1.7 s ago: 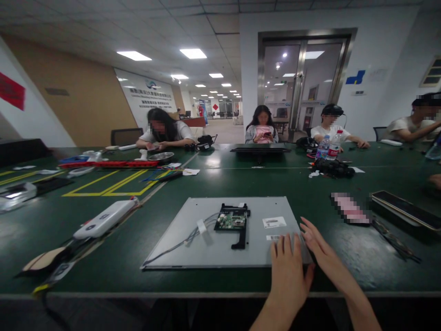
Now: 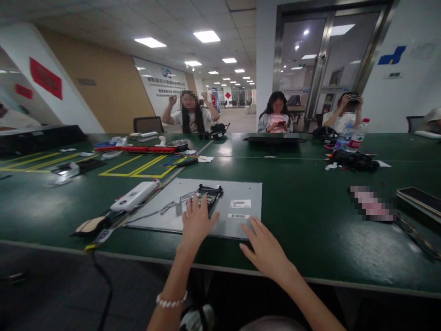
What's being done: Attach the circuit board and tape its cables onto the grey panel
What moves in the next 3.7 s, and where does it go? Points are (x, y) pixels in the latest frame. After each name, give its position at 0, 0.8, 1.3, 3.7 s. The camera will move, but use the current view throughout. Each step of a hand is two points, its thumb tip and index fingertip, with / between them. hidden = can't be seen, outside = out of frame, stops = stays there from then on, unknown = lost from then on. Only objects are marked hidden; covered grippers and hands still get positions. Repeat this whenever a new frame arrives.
circuit board in black bracket with cables: (206, 198) (200, 187) (257, 199) (257, 199)
left hand: (216, 212)/(206, 197) (208, 194)/(199, 186) (167, 204)/(170, 204) (182, 195)/(184, 194)
right hand: (244, 246)/(242, 226) (244, 247)/(241, 229) (244, 246)/(241, 228) (311, 211)/(309, 201)

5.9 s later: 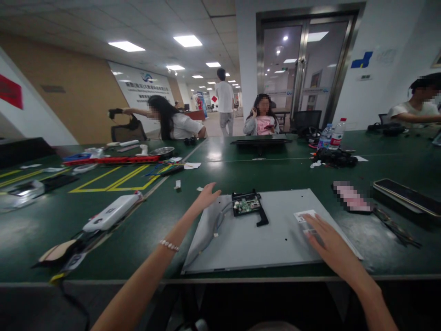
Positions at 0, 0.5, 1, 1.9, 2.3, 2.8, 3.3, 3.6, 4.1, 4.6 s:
circuit board in black bracket with cables: (247, 204) (247, 202) (255, 208) (261, 214) (263, 216) stops
left hand: (222, 191)/(219, 183) (241, 215)/(239, 187) (248, 220)/(247, 188) (250, 230)/(248, 195) (251, 233)/(250, 197) (251, 234)/(250, 198) (222, 189)/(223, 184) (207, 190)/(206, 188) (199, 187)/(200, 188) (205, 188)/(202, 189)
right hand: (309, 236)/(303, 217) (305, 238)/(300, 219) (306, 239)/(300, 223) (275, 228)/(266, 196) (275, 227)/(268, 196) (276, 227)/(269, 199) (277, 227)/(270, 199) unknown

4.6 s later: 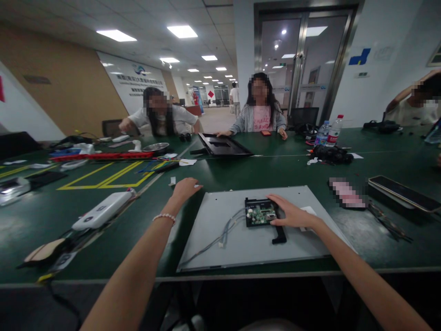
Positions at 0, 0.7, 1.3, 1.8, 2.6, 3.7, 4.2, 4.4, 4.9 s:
longer strip of white tape: (173, 182) (173, 182) (173, 182) (173, 182) (171, 182) (188, 183) (222, 221) stops
small piece of white tape: (198, 186) (224, 190) (264, 197) (263, 199) (256, 201) stops
left hand: (200, 186)/(197, 187) (197, 184)/(199, 186) (261, 195)/(261, 197) (258, 198)/(259, 195) (172, 189)/(171, 182) (188, 187)/(191, 186) (240, 236)/(243, 232) (243, 237)/(246, 225) (229, 227)/(231, 225)

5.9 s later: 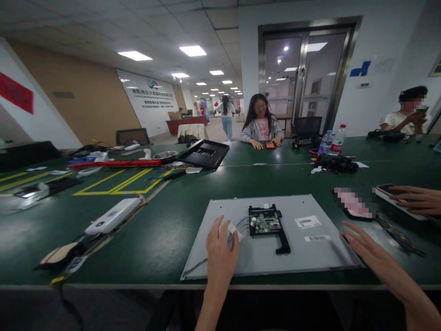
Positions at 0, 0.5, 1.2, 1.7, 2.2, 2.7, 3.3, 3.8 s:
grey metal panel: (265, 234) (251, 233) (211, 229) (193, 226) (183, 223) (181, 220) stops
longer strip of white tape: (231, 229) (149, 225) stops
left hand: (233, 232)/(232, 222) (243, 253)/(247, 240) (260, 270)/(266, 257) (258, 267)/(253, 248) (246, 266)/(233, 243) (222, 252)/(213, 229) (225, 252)/(220, 230) (223, 252)/(220, 229)
right hand: (349, 239)/(345, 225) (331, 243)/(328, 225) (268, 260)/(264, 235) (253, 245)/(246, 226) (233, 241)/(229, 221) (214, 250)/(219, 222) (213, 253)/(218, 223) (216, 251)/(218, 224)

